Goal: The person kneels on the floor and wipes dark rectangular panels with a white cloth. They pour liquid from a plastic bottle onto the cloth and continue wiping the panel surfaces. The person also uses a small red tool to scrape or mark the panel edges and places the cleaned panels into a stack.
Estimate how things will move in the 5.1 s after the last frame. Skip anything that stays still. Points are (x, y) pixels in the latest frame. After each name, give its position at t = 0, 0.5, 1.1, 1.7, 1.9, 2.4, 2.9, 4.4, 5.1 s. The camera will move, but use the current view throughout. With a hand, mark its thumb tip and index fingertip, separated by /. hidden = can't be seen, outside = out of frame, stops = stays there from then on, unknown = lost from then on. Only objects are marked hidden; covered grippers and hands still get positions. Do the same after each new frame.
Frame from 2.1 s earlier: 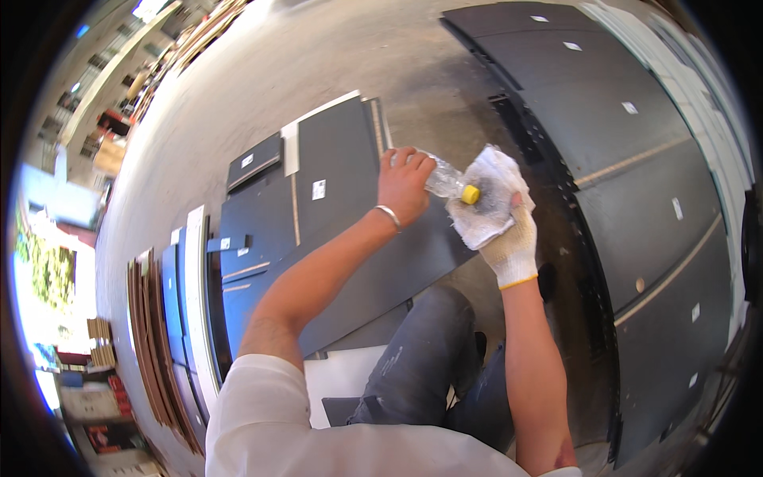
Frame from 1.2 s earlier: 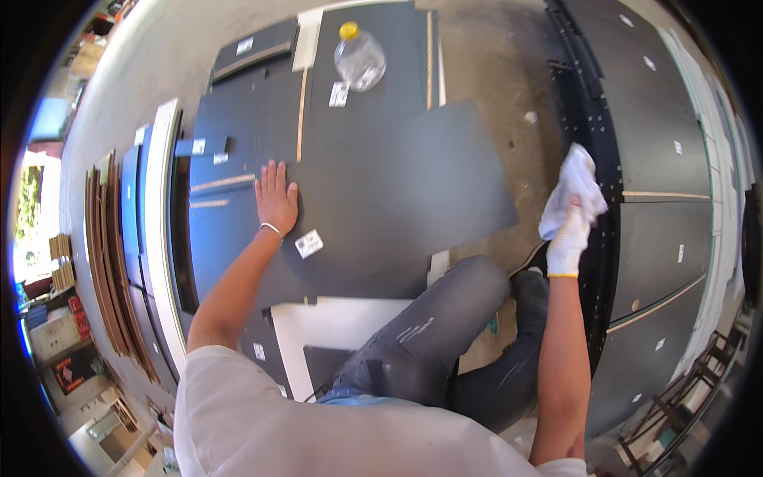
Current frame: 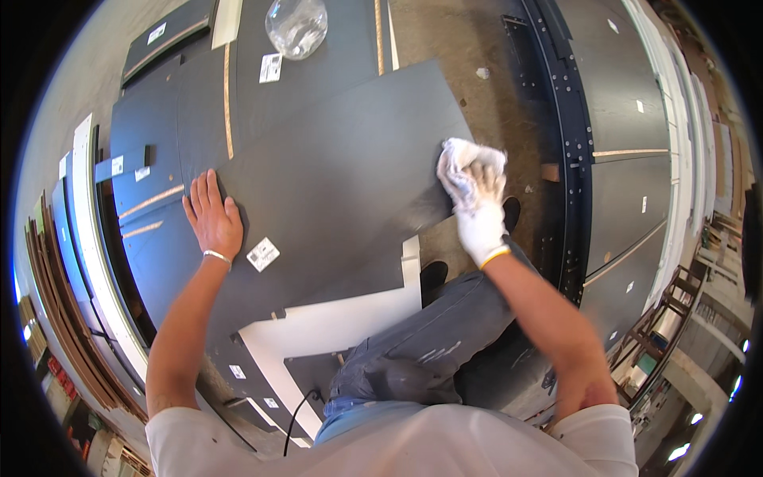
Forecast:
white cloth: (470, 171) (453, 111) (436, 74) (297, 137) (449, 157) (457, 151) (250, 156) (145, 257) (169, 227)
right hand: (464, 198)/(463, 175) (442, 139)/(447, 110) (426, 101)/(429, 73) (304, 154)/(309, 138) (448, 180)/(445, 160) (438, 177)/(442, 156) (268, 157)/(269, 139) (157, 267)/(149, 254) (181, 239)/(175, 221)

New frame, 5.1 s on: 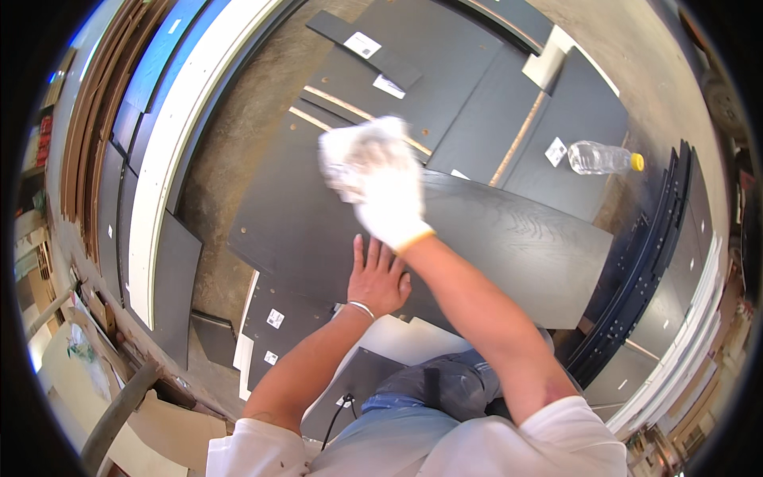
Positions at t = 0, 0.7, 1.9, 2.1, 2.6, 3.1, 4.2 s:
white cloth: (361, 156) (380, 158) (280, 238) (282, 291) (449, 245) (311, 288) (370, 303)
left hand: (406, 277)/(401, 247) (413, 278)/(408, 245) (420, 270)/(419, 235) (416, 267)/(416, 231) (387, 239)/(398, 209) (340, 212)/(344, 175) (325, 208)/(326, 172)
right hand: (370, 182)/(369, 157) (376, 184)/(375, 160) (284, 261)/(275, 248) (300, 291)/(288, 285) (447, 275)/(449, 250) (322, 309)/(307, 287) (381, 329)/(370, 306)

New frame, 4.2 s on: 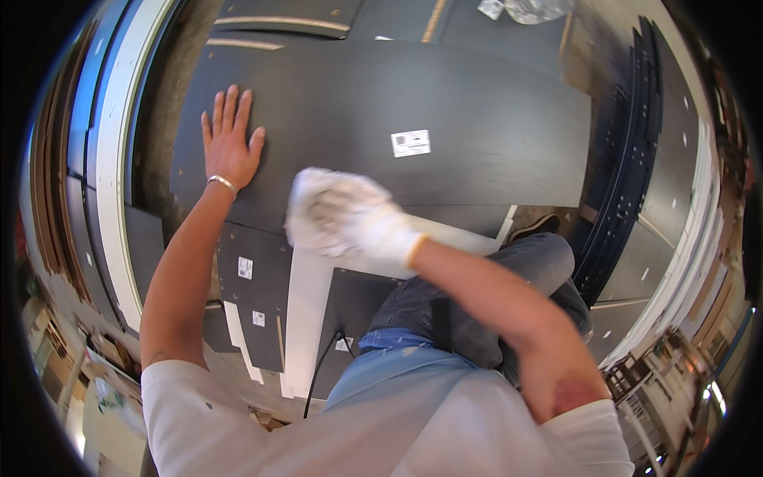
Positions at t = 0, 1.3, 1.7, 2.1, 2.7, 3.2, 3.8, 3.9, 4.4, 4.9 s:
white cloth: (330, 212) (496, 191) (354, 133) (337, 114) (335, 118) (338, 118) (364, 116) (382, 118) (387, 77) (242, 124)
dark rectangular panel with label: (405, 119) (464, 108) (454, 106) stops
left hand: (258, 125)/(248, 89) (369, 132)/(350, 97) (313, 211)/(297, 199) (305, 221)/(309, 215) (301, 215)/(306, 219) (299, 209)/(304, 218) (297, 204)/(302, 212) (295, 204)/(301, 211) (349, 153)/(310, 130) (351, 163)/(311, 141)
right hand: (351, 240)/(331, 216) (498, 211)/(495, 185) (384, 158)/(367, 132) (372, 143)/(350, 112) (371, 139)/(348, 110) (370, 137)/(348, 109) (390, 129)/(372, 106) (404, 133)/(389, 108) (391, 103)/(391, 77) (281, 123)/(273, 111)

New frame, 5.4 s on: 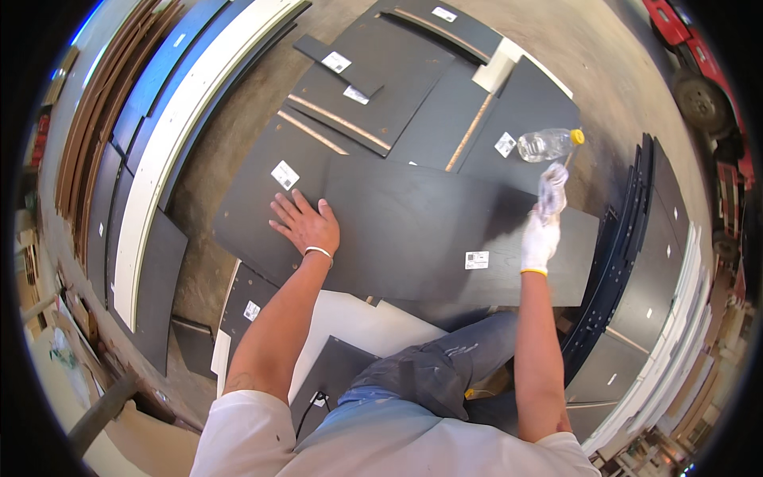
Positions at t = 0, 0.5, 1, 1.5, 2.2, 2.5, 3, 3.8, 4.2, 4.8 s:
white cloth: (552, 191) (481, 173) stops
dark rectangular panel with label: (459, 233) (459, 233) (459, 233) (459, 233) (459, 233) (459, 233) (459, 233) (459, 233) (459, 233) (490, 227)
left hand: (320, 203)/(293, 192) (329, 209)/(298, 195) (336, 209)/(302, 195) unknown
right hand: (531, 206)/(540, 196) (374, 157)/(371, 151) (349, 152)/(351, 150) (349, 148)/(354, 145) (347, 147)/(354, 148) (347, 150)/(355, 148) (350, 148)/(356, 148) (438, 142)/(428, 149) (559, 318)/(556, 312) (543, 272)/(543, 263)

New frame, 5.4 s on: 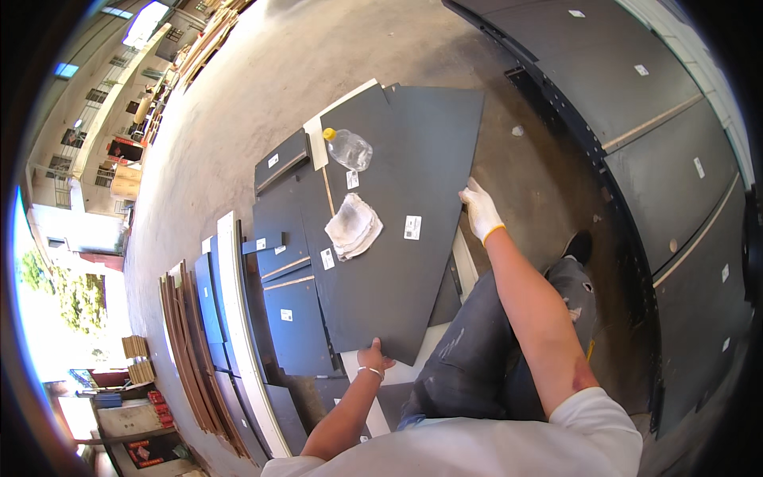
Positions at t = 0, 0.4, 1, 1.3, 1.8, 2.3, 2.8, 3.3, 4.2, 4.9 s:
dark rectangular panel with label: (389, 219) (381, 213) (406, 193) (405, 191) (414, 186) (417, 177) (386, 163) (329, 272) (357, 262) (361, 259)
left hand: (378, 335)/(379, 345) (381, 328)/(390, 339) (443, 300)/(451, 315) (388, 277)/(374, 280) (401, 262)/(378, 271) (383, 246)/(391, 264) (360, 264)/(371, 290) (384, 355)/(387, 359) (419, 315)/(427, 329) (428, 388)/(429, 381)
right hand: (460, 191)/(466, 178) (442, 212)/(442, 198) (470, 232)/(472, 211) (460, 228)/(459, 223) (480, 207)/(486, 218) (488, 200)/(490, 213) (478, 181)/(479, 191) (396, 248)/(412, 244) (450, 224)/(456, 223) (593, 202)/(580, 203)

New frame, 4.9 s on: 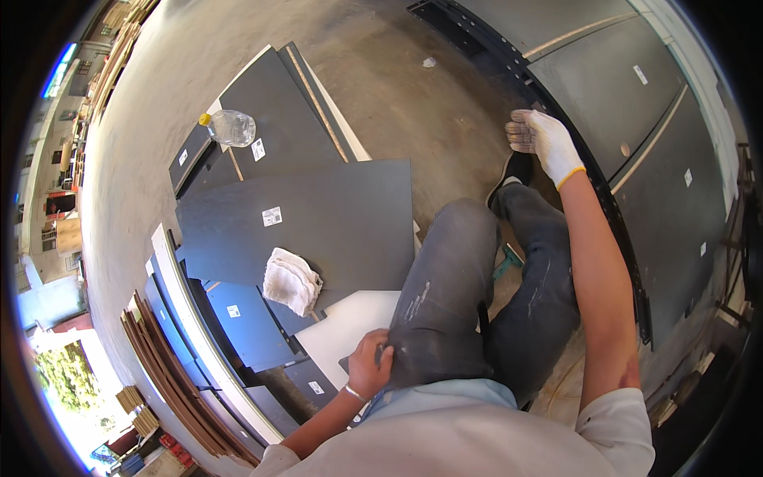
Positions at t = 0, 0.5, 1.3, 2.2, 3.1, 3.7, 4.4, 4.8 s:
small red scraping tool: hidden hidden hidden (427, 158) (427, 178) (420, 178) stops
left hand: (392, 349)/(391, 341) (381, 363)/(380, 348) (331, 370)/(339, 356) (404, 174)/(392, 169) (409, 174)/(400, 167) (410, 179)/(400, 166) (369, 163)/(367, 147) (365, 163)/(366, 146)
right hand: (526, 112)/(511, 116) (462, 133)/(455, 139) (454, 164)/(439, 161) (417, 140)/(428, 170) (422, 162)/(428, 189) (418, 161)/(418, 186) stops

